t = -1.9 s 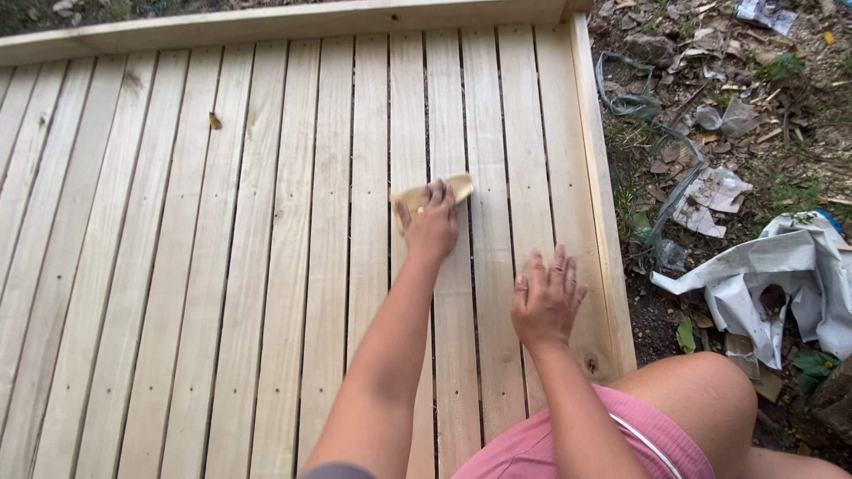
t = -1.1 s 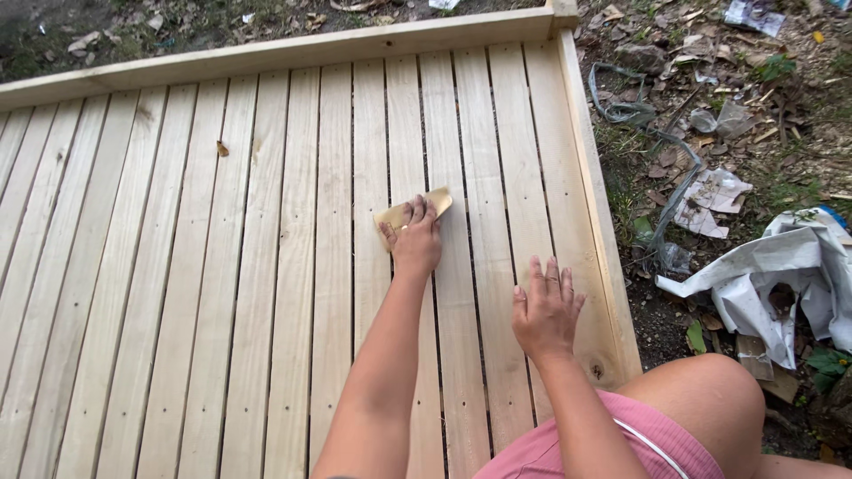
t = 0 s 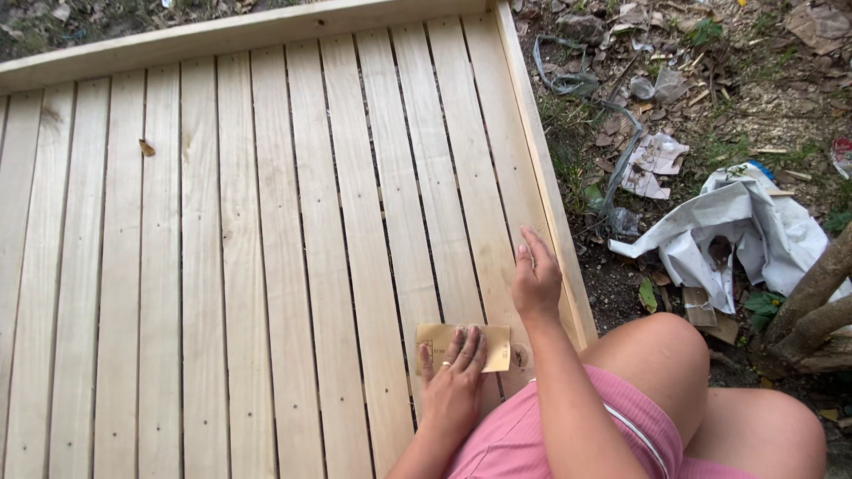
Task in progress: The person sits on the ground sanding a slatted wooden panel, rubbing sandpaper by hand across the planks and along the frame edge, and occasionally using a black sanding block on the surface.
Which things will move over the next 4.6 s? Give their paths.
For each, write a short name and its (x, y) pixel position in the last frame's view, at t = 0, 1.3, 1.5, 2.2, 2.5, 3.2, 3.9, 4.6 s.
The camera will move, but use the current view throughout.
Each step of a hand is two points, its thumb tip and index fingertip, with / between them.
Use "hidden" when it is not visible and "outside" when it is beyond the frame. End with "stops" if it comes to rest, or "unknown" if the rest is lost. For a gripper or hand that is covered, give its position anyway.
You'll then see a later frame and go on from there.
tan-backed black sandpaper sheet: (463, 349) (436, 252) (451, 339) (475, 331) (485, 206) (488, 233) (489, 272) (478, 287)
left hand: (475, 368)/(480, 332) (455, 267)/(450, 232) (464, 358)/(469, 324) (489, 352)/(493, 317) (496, 219)/(501, 196) (497, 249)/(505, 222) (497, 294)/(508, 263) (484, 308)/(494, 277)
right hand: (523, 247)/(524, 227) (519, 252)/(529, 230) (505, 256)/(514, 235) (551, 245)/(550, 228) (580, 246)/(576, 230) (551, 253)/(561, 227) (560, 254)/(572, 230) (541, 255)/(553, 229)

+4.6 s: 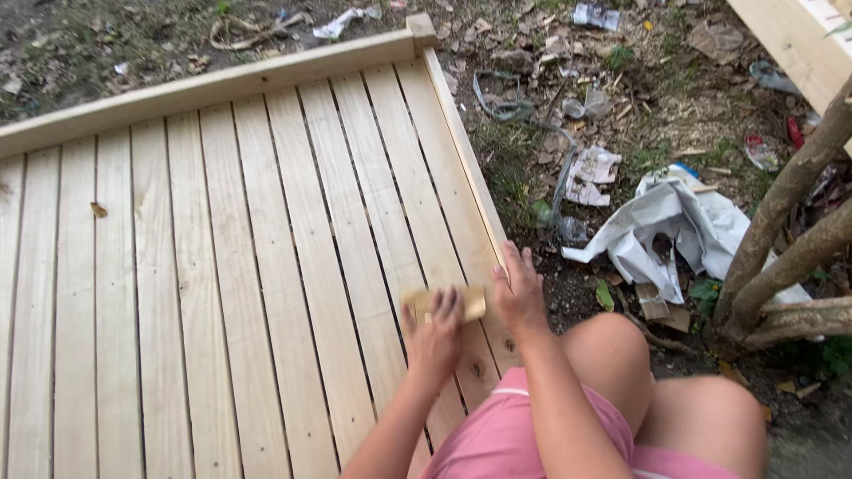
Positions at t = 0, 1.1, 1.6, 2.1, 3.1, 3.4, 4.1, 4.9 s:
tan-backed black sandpaper sheet: (443, 307) (427, 261) (420, 262) (423, 261) (451, 275) (471, 302) (470, 266) (479, 298)
left hand: (451, 327)/(457, 296) (438, 277)/(441, 253) (435, 274)/(433, 252) (435, 274)/(436, 255) (462, 292)/(467, 262) (471, 327)/(488, 297) (449, 259)/(459, 264) (411, 263)/(393, 236)
right hand: (498, 270)/(506, 244) (498, 269)/(505, 244) (502, 265)/(508, 242) (502, 265)/(509, 241) (521, 263)/(530, 239) (553, 261)/(553, 240) (463, 278)/(458, 267) (497, 316)/(502, 287)

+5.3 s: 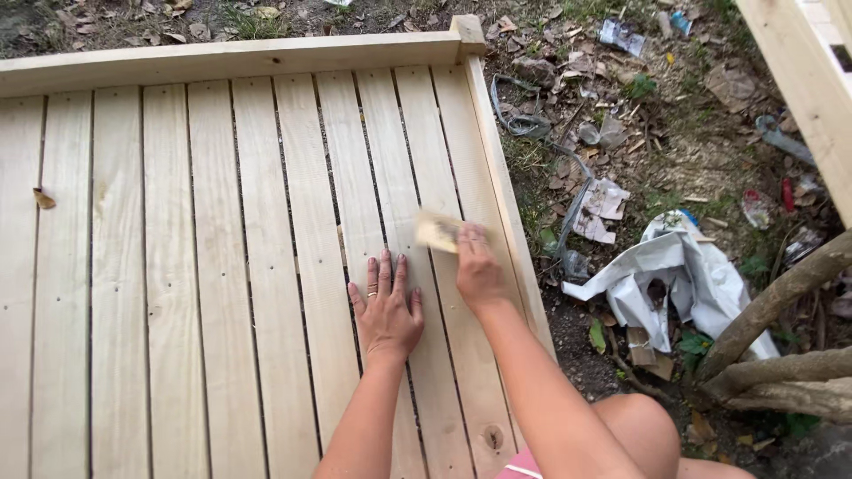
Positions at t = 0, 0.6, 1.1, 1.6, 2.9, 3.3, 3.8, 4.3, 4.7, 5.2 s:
tan-backed black sandpaper sheet: (451, 234) (455, 267) (468, 296) (478, 275) (458, 205) (483, 321) (462, 209) (435, 295) (432, 243) (422, 212)
left hand: (415, 292)/(401, 255) (412, 284)/(397, 249) (413, 292)/(398, 256) (417, 293)/(402, 257) (416, 302)/(401, 265) (418, 300)/(403, 262) (419, 302)/(402, 264) (417, 308)/(395, 271) (412, 304)/(396, 268) (408, 313)/(395, 271)
right hand: (470, 258)/(466, 230) (477, 270)/(478, 249) (482, 313)/(490, 276) (492, 300)/(492, 258) (465, 224)/(472, 188) (499, 343)/(501, 301) (466, 229)/(481, 194) (450, 306)/(457, 267) (449, 258)/(446, 218) (436, 232)/(437, 193)

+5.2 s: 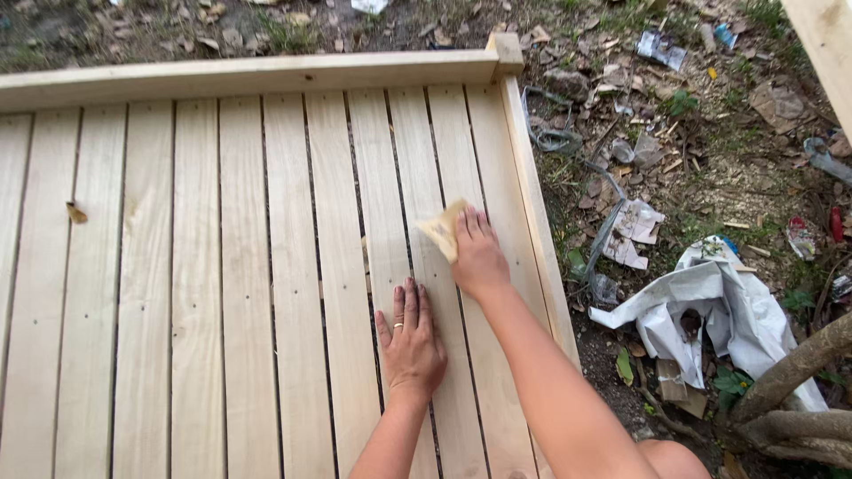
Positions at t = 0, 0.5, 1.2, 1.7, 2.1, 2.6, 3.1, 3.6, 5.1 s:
tan-backed black sandpaper sheet: (446, 229) (463, 344) (449, 405) (444, 319) (438, 381) (446, 377) (447, 372) (448, 381) (484, 368)
left hand: (427, 333)/(416, 288) (425, 308)/(424, 274) (476, 428)/(486, 397) (480, 333)/(482, 309) (463, 395)/(474, 366) (468, 395)/(486, 368) (468, 391)/(484, 362) (471, 398)/(484, 370) (503, 390)/(523, 358)
right hand: (459, 250)/(463, 210) (488, 367)/(480, 323) (537, 334)/(553, 312) (522, 331)/(542, 317) (522, 328)/(546, 305) (515, 327)/(548, 299) (509, 331)/(547, 300) (512, 350)/(554, 305) (606, 311)/(588, 289)

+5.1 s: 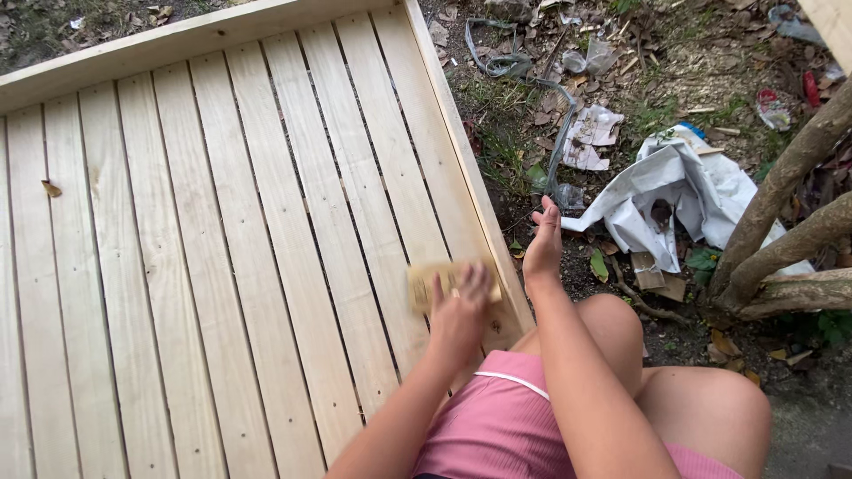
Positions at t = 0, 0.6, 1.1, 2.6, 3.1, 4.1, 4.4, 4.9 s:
tan-backed black sandpaper sheet: (453, 285) (440, 253) (419, 202) (418, 191) (423, 198) (414, 291) (401, 267) (405, 334)
left hand: (473, 301)/(487, 269) (462, 261)/(472, 229) (443, 208)/(451, 184) (446, 202)/(457, 182) (448, 210)/(461, 186) (442, 311)/(451, 278) (428, 273)/(434, 248) (435, 346)/(441, 311)
right hand: (555, 209)/(544, 198) (549, 210)/(542, 199) (550, 214)/(542, 203) (531, 211)/(529, 198) (532, 212)/(529, 198) (501, 218)/(510, 194) (471, 230)/(484, 199) (459, 239)/(478, 200)

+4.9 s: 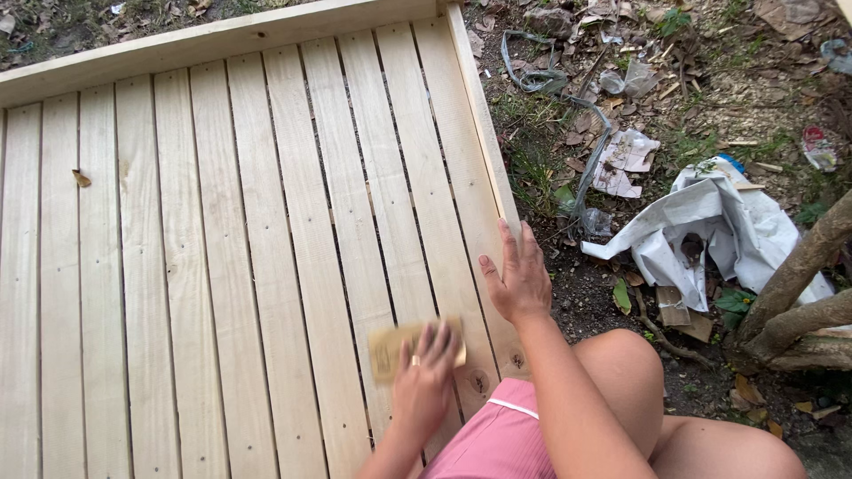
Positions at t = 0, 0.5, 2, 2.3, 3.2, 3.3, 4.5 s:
tan-backed black sandpaper sheet: (417, 350) (411, 225) (421, 215) (403, 365) (399, 379) (393, 313) (362, 224)
left hand: (446, 365)/(455, 330) (444, 230)/(443, 206) (454, 220)/(461, 197) (428, 377)/(439, 343) (427, 394)/(438, 365) (423, 321)/(432, 296) (393, 228)/(399, 201)
right hand: (481, 258)/(504, 219) (480, 258)/(503, 217) (484, 258)/(511, 216) (470, 266)/(491, 222) (451, 269)/(461, 238) (452, 269)/(462, 237) (456, 268)/(471, 235)

